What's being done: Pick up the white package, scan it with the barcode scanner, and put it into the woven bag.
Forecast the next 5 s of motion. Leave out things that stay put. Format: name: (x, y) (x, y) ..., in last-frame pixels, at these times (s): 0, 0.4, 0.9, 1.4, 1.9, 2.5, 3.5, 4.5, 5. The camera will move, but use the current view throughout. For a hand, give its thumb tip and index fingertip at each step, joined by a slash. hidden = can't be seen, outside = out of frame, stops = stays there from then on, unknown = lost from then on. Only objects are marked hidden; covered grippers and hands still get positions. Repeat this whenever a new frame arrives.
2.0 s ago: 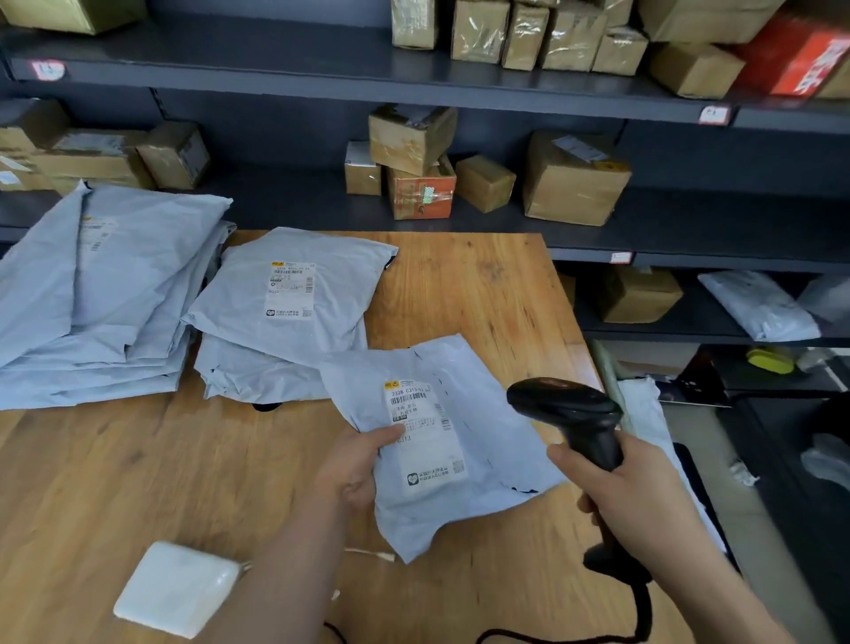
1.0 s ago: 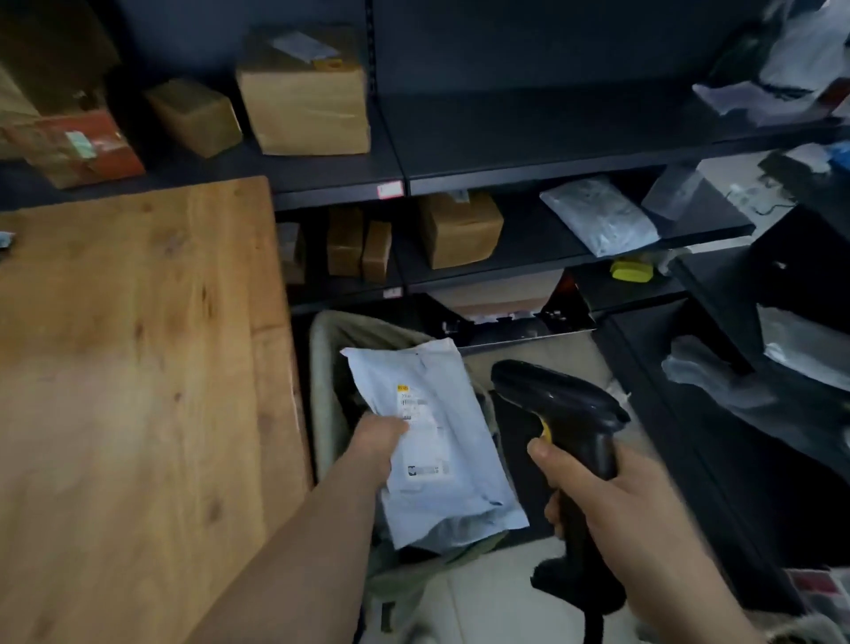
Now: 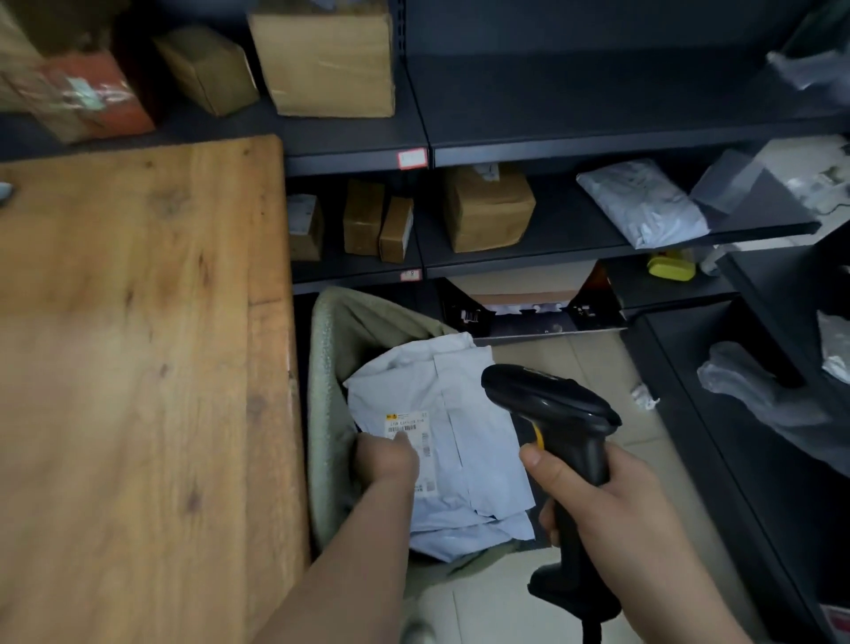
black barcode scanner: (571, 436) (246, 395) outside outside outside outside outside outside (649, 451)
white plastic mailer package: (432, 445) (373, 452) (373, 452) (373, 452) (373, 452) (373, 452) (373, 452) hidden hidden
white plastic mailer package: outside outside outside outside outside outside outside (307, 409) (447, 429)
left hand: (399, 431)/(374, 442) (120, 378)/(111, 347) outside outside outside outside outside (229, 376)/(254, 357) (420, 411)/(420, 410)
right hand: (521, 447)/(542, 477) (158, 448)/(209, 491) outside outside outside outside outside outside (577, 470)/(596, 490)

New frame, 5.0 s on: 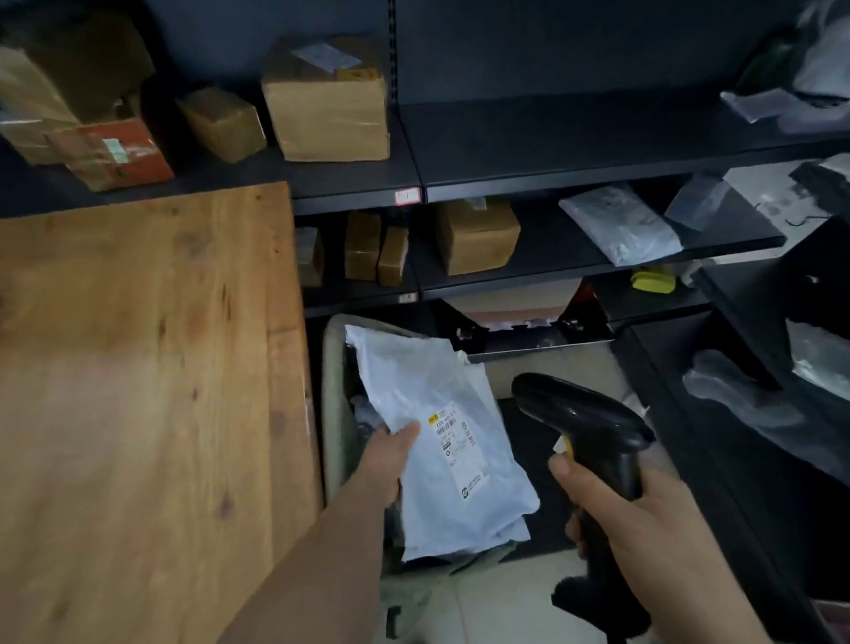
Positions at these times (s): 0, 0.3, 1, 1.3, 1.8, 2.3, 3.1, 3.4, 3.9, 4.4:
black barcode scanner: (600, 445) (578, 434) (546, 445) (552, 442) (557, 456) (532, 432) outside outside outside outside
white plastic mailer package: (445, 441) (432, 448) (434, 455) (434, 453) (434, 452) (443, 435) stops
white plastic mailer package: outside outside outside outside outside outside outside outside outside (73, 400)
left hand: (420, 425)/(420, 425) (395, 432)/(389, 448) (407, 463)/(368, 464) (405, 492)/(404, 462) (434, 490)/(397, 462) (426, 435)/(395, 399) outside outside outside outside
right hand: (546, 462)/(563, 479) (532, 456)/(548, 479) (507, 467)/(523, 485) (511, 463)/(523, 476) (518, 471)/(533, 490) (485, 462)/(508, 486) outside outside outside outside

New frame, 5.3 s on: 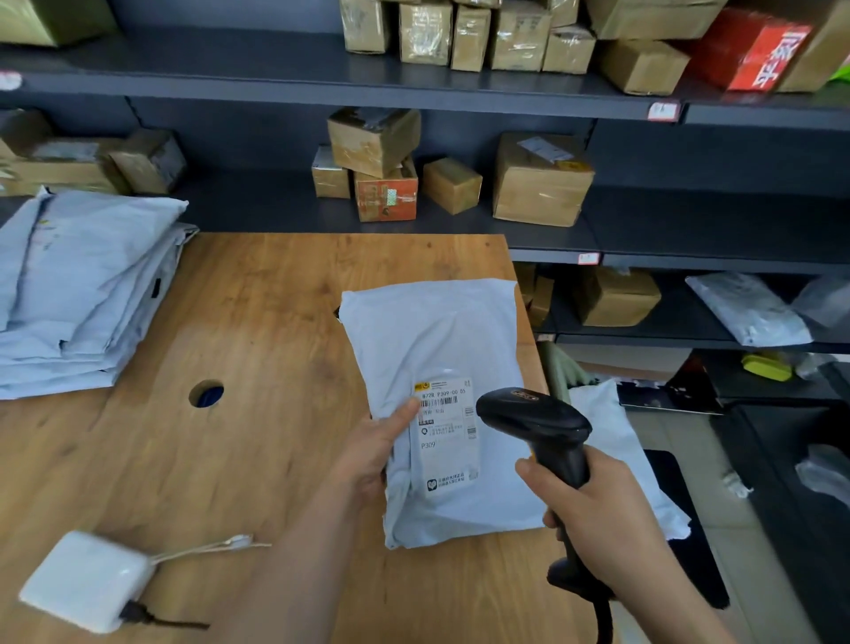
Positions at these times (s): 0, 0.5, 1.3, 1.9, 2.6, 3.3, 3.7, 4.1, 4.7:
black barcode scanner: (552, 438) (583, 459) (792, 425) (834, 414) (751, 432) (733, 418) (731, 391) (543, 352) (291, 307)
white plastic mailer package: (438, 405) (462, 413) (572, 424) (658, 447) (597, 466) (612, 466) stops
white plastic mailer package: (80, 259) (80, 259) (80, 259) (80, 259) (80, 259) (80, 259) (80, 259) (80, 259) (100, 271)
left hand: (423, 402)/(428, 411) (443, 403)/(445, 414) (530, 413)/(532, 414) (626, 426)/(615, 428) (560, 453)/(541, 467) (574, 455)/(559, 473) (613, 402)/(601, 404) (331, 367)/(319, 367) (70, 344)/(52, 326)
right hand: (520, 459)/(542, 478) (550, 483)/(579, 509) (752, 447)/(775, 463) (804, 430)/(820, 453) (728, 443)/(742, 461) (713, 431)/(725, 445) (709, 409)/(723, 423) (516, 375)/(532, 394) (266, 331)/(292, 350)

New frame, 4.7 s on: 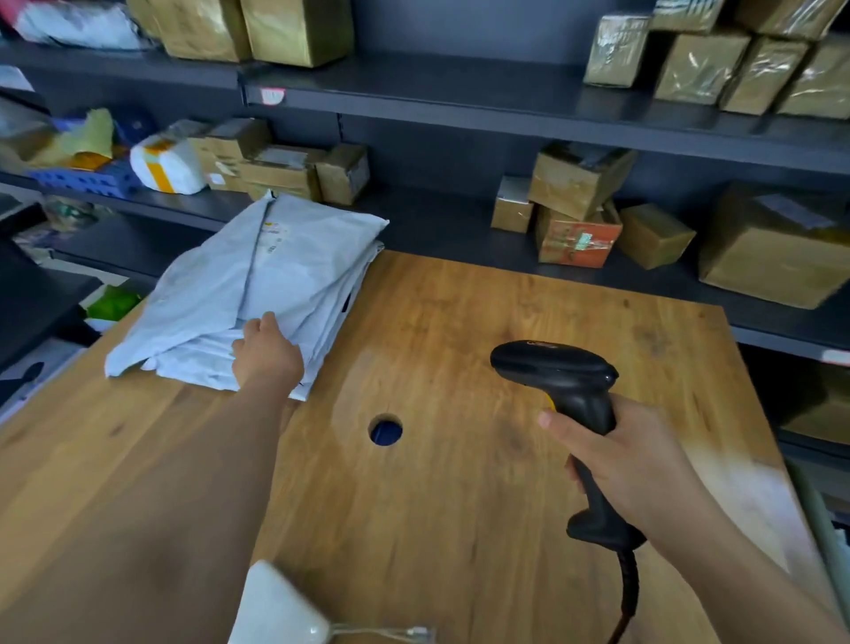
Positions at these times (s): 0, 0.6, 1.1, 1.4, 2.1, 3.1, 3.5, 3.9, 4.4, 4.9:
black barcode scanner: (575, 392) (578, 390) (611, 453) (634, 450) (695, 510) (785, 587) outside outside outside outside
white plastic mailer package: (295, 272) (360, 358) (449, 433) (481, 450) (512, 511) (511, 514) (599, 530) outside outside outside
left hand: (283, 350)/(270, 329) (413, 416)/(417, 423) (409, 415)/(354, 390) (437, 421)/(411, 415) (490, 503)/(489, 460) (487, 511)/(493, 467) (601, 526)/(589, 477) outside outside (790, 611)/(761, 590)
right hand: (540, 414)/(567, 446) (540, 407)/(564, 436) (575, 472)/(594, 494) (596, 471)/(615, 498) (658, 538)/(682, 559) (731, 616)/outside outside outside outside outside

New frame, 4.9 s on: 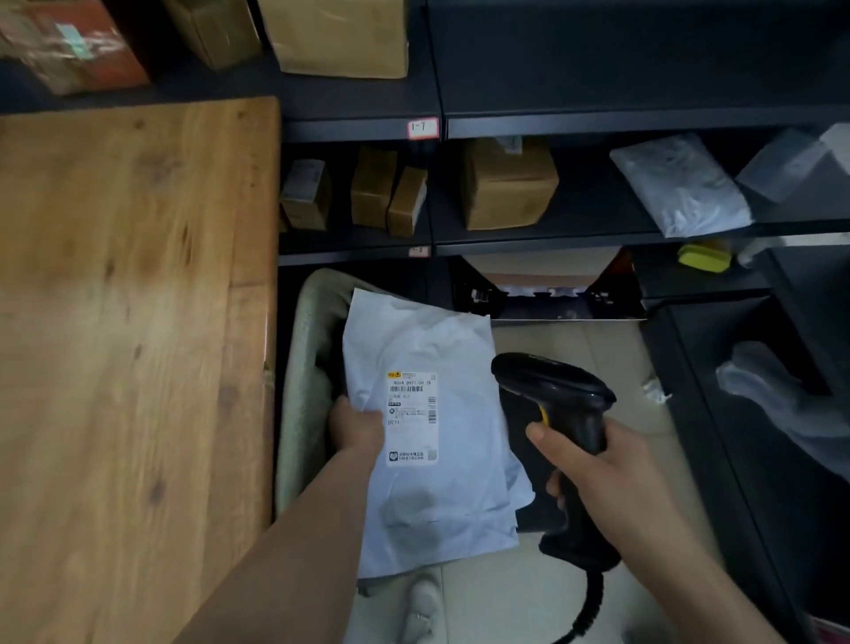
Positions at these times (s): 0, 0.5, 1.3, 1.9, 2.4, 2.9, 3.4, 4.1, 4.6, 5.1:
black barcode scanner: (571, 409) (557, 415) (544, 420) (459, 419) hidden hidden hidden outside outside outside
white plastic mailer package: (428, 436) (433, 434) (430, 436) (412, 457) stops
left hand: (377, 414)/(364, 404) (375, 422)/(352, 372) (408, 462)/(373, 404) (268, 434)/(266, 393) outside outside outside outside outside outside
right hand: (530, 425)/(547, 449) (519, 431)/(533, 448) (509, 436)/(527, 457) (391, 467)/(431, 499) unknown

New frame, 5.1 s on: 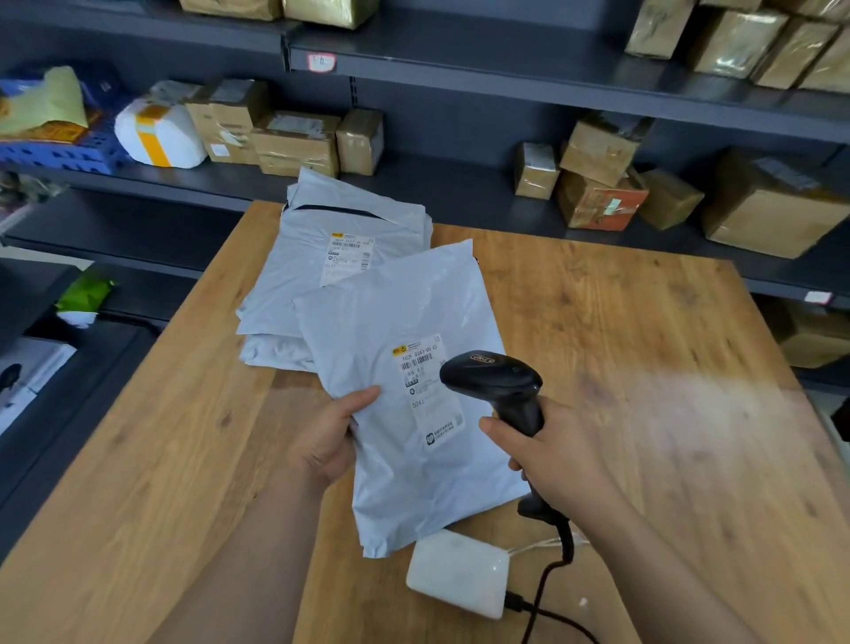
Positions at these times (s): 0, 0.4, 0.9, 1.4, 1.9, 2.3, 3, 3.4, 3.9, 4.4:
black barcode scanner: (510, 393) (518, 398) (524, 403) (533, 411) (557, 434) (662, 436) outside outside outside outside
white plastic mailer package: (418, 394) (420, 396) (420, 398) (426, 400) (419, 404) (450, 397) outside outside outside (833, 514)
left hand: (384, 392)/(393, 378) (391, 393)/(395, 378) (385, 395)/(395, 379) (389, 398)/(398, 383) (384, 404)/(399, 388) (421, 394)/(431, 372) outside outside outside (820, 499)/(828, 437)
right hand: (483, 417)/(501, 427) (491, 421)/(511, 439) (497, 427)/(517, 444) (504, 440)/(528, 457) (530, 461)/(558, 478) (630, 465)/(657, 487) outside outside outside outside

